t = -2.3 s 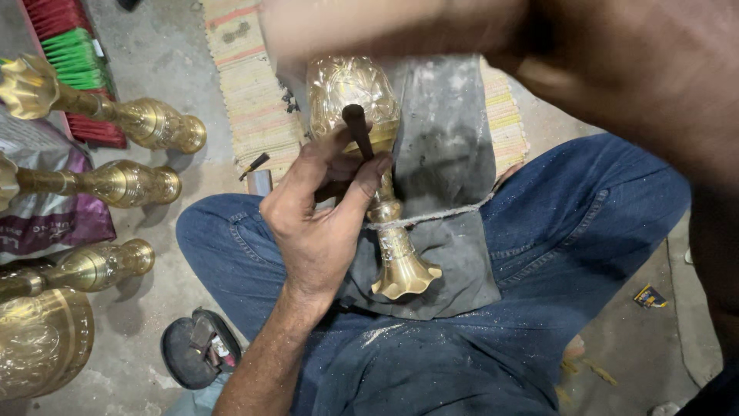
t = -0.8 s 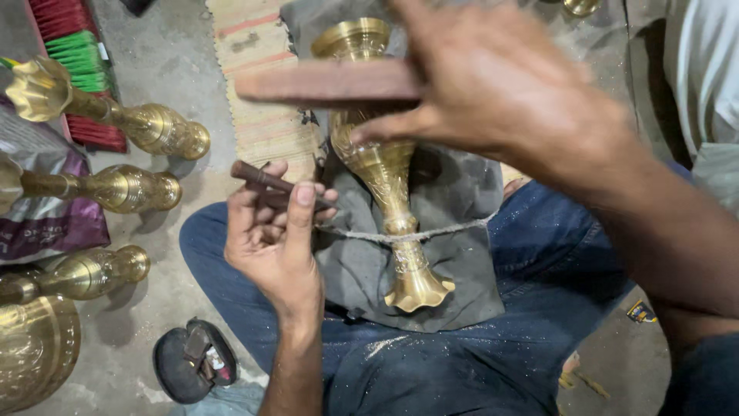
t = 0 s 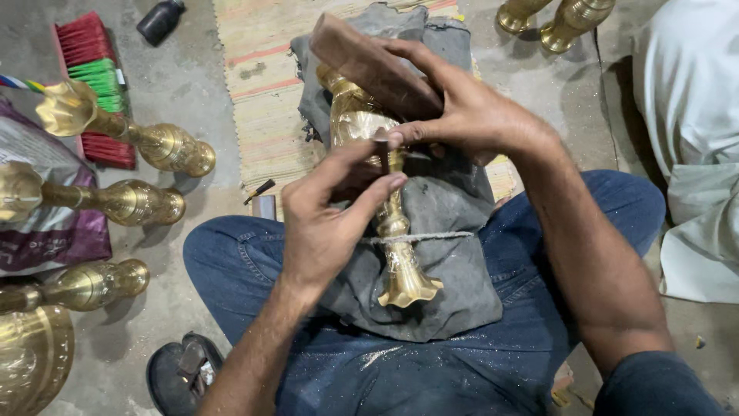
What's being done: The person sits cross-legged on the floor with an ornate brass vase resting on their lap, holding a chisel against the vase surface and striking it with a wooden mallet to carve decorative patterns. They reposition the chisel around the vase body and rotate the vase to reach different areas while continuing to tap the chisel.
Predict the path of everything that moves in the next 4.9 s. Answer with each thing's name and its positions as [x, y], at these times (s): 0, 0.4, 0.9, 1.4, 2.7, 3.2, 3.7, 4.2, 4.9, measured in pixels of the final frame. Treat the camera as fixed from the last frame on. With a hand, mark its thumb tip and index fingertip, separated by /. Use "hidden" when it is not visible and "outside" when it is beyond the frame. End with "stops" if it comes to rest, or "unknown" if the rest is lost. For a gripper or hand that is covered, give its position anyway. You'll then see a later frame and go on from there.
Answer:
dark metal chisel: [382, 158] [410, 153] [418, 151] [419, 152] [413, 156] [410, 153] [405, 152] [400, 152] [395, 151]
wooden block mallet: [381, 72] [424, 89] [503, 65] [470, 73] [451, 109] [464, 94] [477, 75] [519, 83] [459, 83]
left hand: [395, 183]/[378, 145] [415, 186]/[404, 145] [421, 188]/[413, 148] [421, 187]/[411, 151] [414, 188]/[399, 164] [409, 188]/[402, 150] [406, 187]/[399, 150] [401, 186]/[391, 154] [396, 186]/[387, 151]
right hand: [391, 144]/[383, 41] [454, 126]/[453, 76] [475, 96]/[496, 65] [480, 112]/[501, 85] [475, 124]/[494, 94] [498, 111]/[517, 96] [497, 112]/[513, 83] [485, 109]/[494, 86] [485, 120]/[495, 82]

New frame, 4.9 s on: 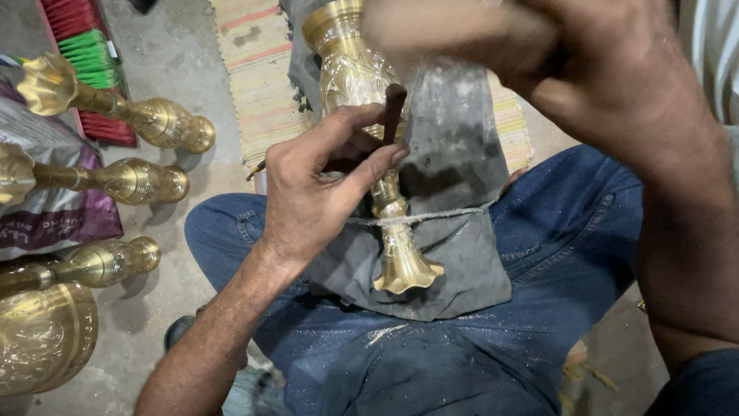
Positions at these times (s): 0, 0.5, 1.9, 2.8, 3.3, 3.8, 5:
dark metal chisel: [391, 116] [386, 121] [374, 119] [367, 117] [363, 117] [360, 121] [244, 166]
wooden block mallet: [468, 29] [524, 22] [433, 26] [411, 38] [507, 15] hidden [351, 20]
left hand: [393, 157]/[382, 116] [394, 159]/[375, 121] [382, 153]/[368, 117] [378, 153]/[363, 120] [377, 152]/[360, 119] [373, 153]/[352, 119] [267, 165]/[248, 152]
right hand: [500, 74]/[513, 25] [518, 53]/[532, 36] [498, 58]/[510, 35] [487, 53]/[496, 31] [493, 41]/[510, 18] [481, 33]/[497, 20] [388, 111]/[413, 3]

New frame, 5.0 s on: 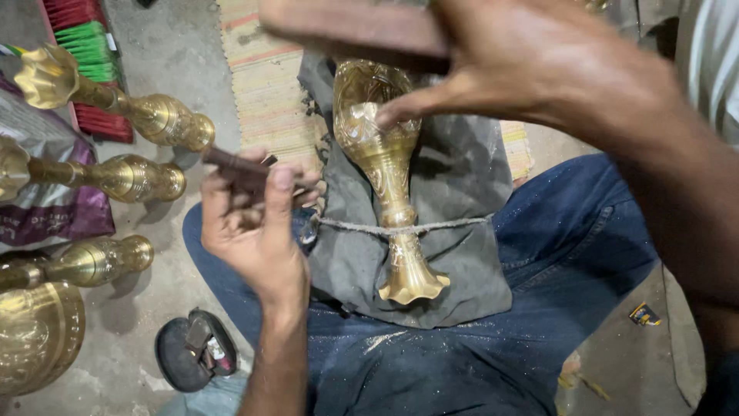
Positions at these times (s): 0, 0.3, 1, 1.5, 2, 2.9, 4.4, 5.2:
dark metal chisel: [256, 172] [290, 183] [403, 134] [408, 131] [410, 140] [413, 138] [409, 144] [406, 136]
wooden block mallet: [369, 31] [372, 22] [447, 27] [469, 46] [466, 80] [481, 40] [461, 74] [441, 50]
left hand: [280, 172]/[260, 158] [310, 186]/[290, 167] [416, 161]/[395, 124] [412, 167]/[397, 129] [417, 166]/[407, 137] [415, 166]/[402, 125] [414, 169]/[401, 135] [414, 171]/[395, 134]
right hand: [402, 122]/[430, 16] [395, 130]/outside [512, 66]/[523, 5] [539, 61]/[550, 30] [546, 75]/[553, 36] [533, 84]/[549, 41] [536, 80]/[542, 49] [529, 84]/[534, 54]

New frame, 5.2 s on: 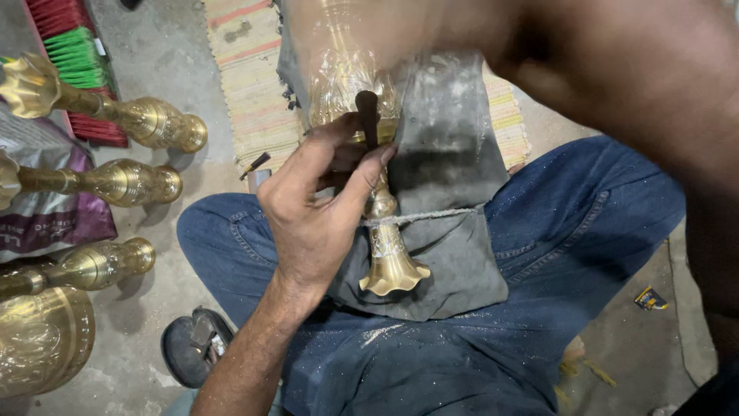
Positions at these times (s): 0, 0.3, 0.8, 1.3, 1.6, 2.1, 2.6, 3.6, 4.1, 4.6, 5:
engraved brass vase: [366, 144] [366, 144] [366, 144] [366, 144] [366, 144] [366, 144] [366, 144] [347, 134] [335, 129] stops
dark metal chisel: [369, 121] [371, 127] [366, 129] [362, 125] [366, 136] [363, 137] [291, 138] [248, 186] [252, 193] [481, 304] [482, 332]
wooden block mallet: [404, 29] [415, 62] [408, 56] [480, 16] [414, 67] [409, 66] [390, 35] [313, 8] [281, 16] outside outside
left hand: [381, 157]/[359, 119] [380, 157]/[360, 126] [378, 156]/[360, 129] [375, 158]/[351, 124] [378, 159]/[355, 137] [374, 159]/[352, 123] [318, 150]/[295, 127] [265, 189]/[251, 173] [267, 195]/[254, 180] [465, 294]/[484, 274] [453, 326]/[466, 307]
right hand: [496, 59]/[501, 27] [492, 61]/[493, 17] [496, 59]/[497, 24] [460, 42]/[471, 17] [494, 62]/[497, 27] [496, 61]/[491, 22] [455, 52]/outside [345, 111]/outside [315, 133]/outside [333, 120]/outside [341, 102]/outside

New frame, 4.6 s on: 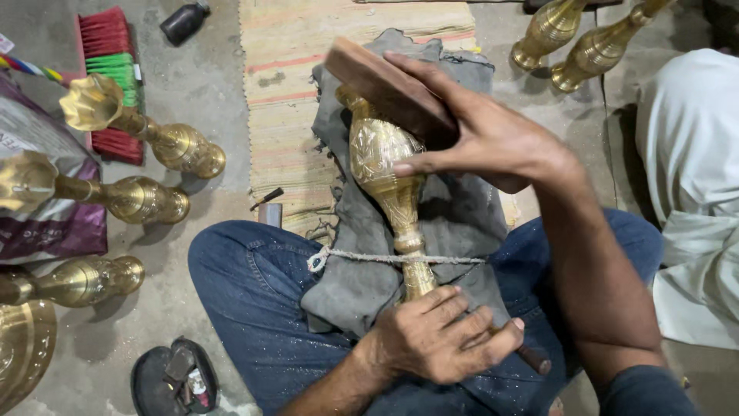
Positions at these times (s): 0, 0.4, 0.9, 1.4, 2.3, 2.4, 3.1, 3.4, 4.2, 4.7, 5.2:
dark metal chisel: [517, 349] [513, 375] [518, 331] [547, 355] [404, 191] [417, 192] [413, 183] [407, 176] [406, 182] [402, 183] [412, 195]
wooden block mallet: [395, 92] [411, 89] [418, 80] [418, 84] [456, 126] [464, 128] [466, 134] [453, 107] [434, 99] [440, 121] [457, 149]
left hand: [501, 339]/[522, 323] [486, 369]/[500, 352] [491, 333]/[507, 314] [520, 367]/[530, 352] [416, 206]/[411, 184] [421, 206]/[416, 180] [420, 196]/[407, 166] [417, 196]/[403, 166] [420, 205]/[406, 182] [418, 199]/[400, 175] [423, 206]/[406, 179]
right hand: [401, 183]/[392, 63] [412, 170]/[413, 59] [423, 159]/[417, 65] [410, 176]/[411, 65] [512, 122]/[518, 83] [529, 117]/[541, 84] [545, 126]/[555, 103] [536, 132]/[546, 112] [523, 138]/[524, 113] [545, 142]/[544, 102] unknown

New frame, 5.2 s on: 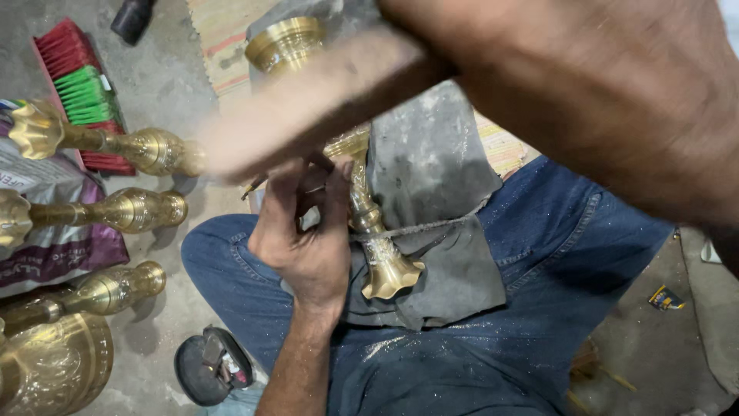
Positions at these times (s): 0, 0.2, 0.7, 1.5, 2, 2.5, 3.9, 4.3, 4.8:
engraved brass vase: [346, 158] [346, 158] [346, 158] [346, 158] [346, 158] [346, 158] [339, 165] [332, 161] [329, 162]
dark metal chisel: [322, 162] [323, 166] [315, 156] [320, 159] [316, 164] [319, 152] [234, 187] [236, 192] [261, 180]
wooden block mallet: [336, 97] [345, 110] [286, 74] [355, 85] [320, 96] [357, 79] [282, 38] [240, 74] [240, 81]
left hand: [343, 170]/[306, 144] [343, 172]/[305, 150] [344, 169]/[311, 155] [343, 168]/[313, 154] [343, 173]/[311, 159] [343, 167]/[315, 154] [257, 181]/[232, 170] [256, 191]/[237, 175] [286, 187]/[254, 166]

